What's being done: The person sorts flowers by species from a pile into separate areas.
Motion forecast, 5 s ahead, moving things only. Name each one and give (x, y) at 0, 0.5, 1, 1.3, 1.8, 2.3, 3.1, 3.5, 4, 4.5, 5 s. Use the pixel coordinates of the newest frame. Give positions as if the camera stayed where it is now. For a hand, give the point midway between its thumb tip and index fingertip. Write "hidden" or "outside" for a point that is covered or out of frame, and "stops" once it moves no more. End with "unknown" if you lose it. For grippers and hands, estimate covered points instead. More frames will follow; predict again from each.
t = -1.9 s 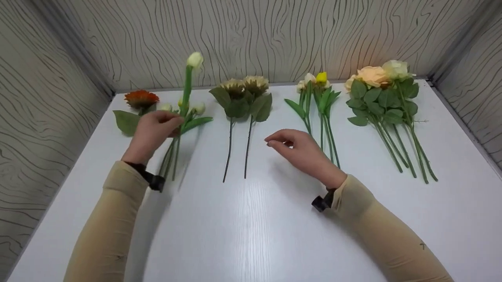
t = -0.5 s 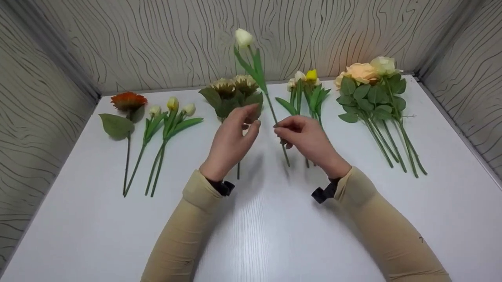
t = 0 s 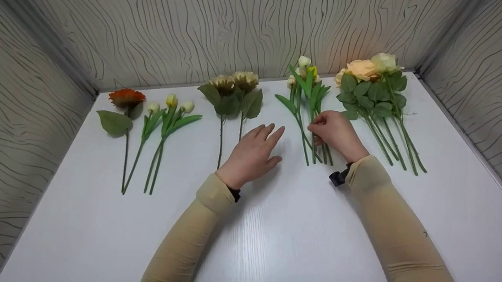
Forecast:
white tulip: (166, 139) (166, 139) (166, 139) (166, 139) (162, 141) (174, 120) (272, 89) (254, 100) (268, 101) (327, 100) (329, 111)
left hand: (287, 150) (288, 153) (202, 139) (164, 149) (164, 158) (181, 139) (276, 120) (268, 114) (278, 120) (306, 144) (308, 149)
right hand: (316, 134) (317, 135) (293, 133) (243, 158) (231, 174) (260, 156) (273, 154) (273, 160) (283, 142) (330, 121) (334, 129)

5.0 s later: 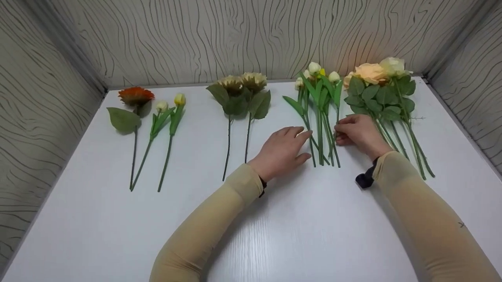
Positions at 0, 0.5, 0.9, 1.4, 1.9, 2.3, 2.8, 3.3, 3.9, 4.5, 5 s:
yellow and white tulip: (171, 139) (171, 139) (171, 139) (171, 139) (173, 139) (201, 112) (261, 98) (268, 99) (277, 99) (334, 107) (332, 113)
left hand: (316, 150) (315, 150) (247, 138) (177, 147) (178, 154) (209, 129) (268, 122) (276, 125) (282, 126) (311, 158) (310, 160)
right hand: (341, 131) (342, 131) (317, 127) (248, 157) (227, 172) (249, 161) (272, 162) (277, 163) (285, 153) (337, 138) (338, 137)

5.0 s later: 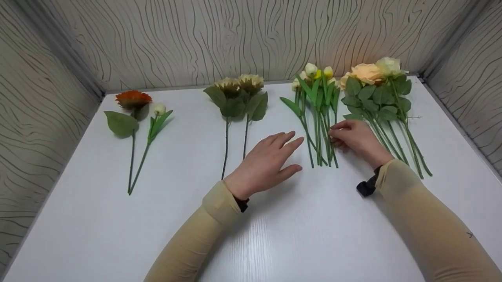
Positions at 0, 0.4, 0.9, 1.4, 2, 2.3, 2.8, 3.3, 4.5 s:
white tulip: (148, 144) (148, 144) (148, 144) (149, 145) (174, 123) (227, 104) (272, 107) (269, 109) (325, 109)
left hand: (307, 161) (272, 148) (166, 145) (154, 158) (182, 135) (235, 124) (280, 130) (282, 132) unknown
right hand: (335, 138) (332, 130) (264, 150) (210, 186) (237, 166) (264, 155) (280, 158) (282, 156) (331, 134)

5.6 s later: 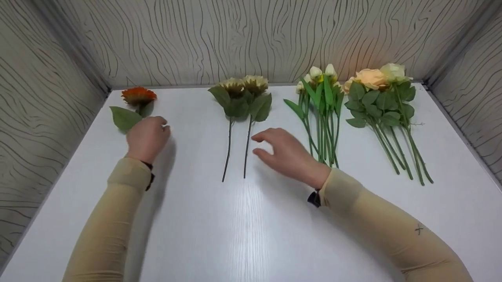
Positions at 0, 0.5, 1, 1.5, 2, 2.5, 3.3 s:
orange sunflower: (138, 131) (140, 131) (142, 131) (222, 92) (265, 92) (271, 95) hidden
right hand: (259, 151) (203, 189) (220, 184) (264, 157) (278, 165) (280, 163) unknown

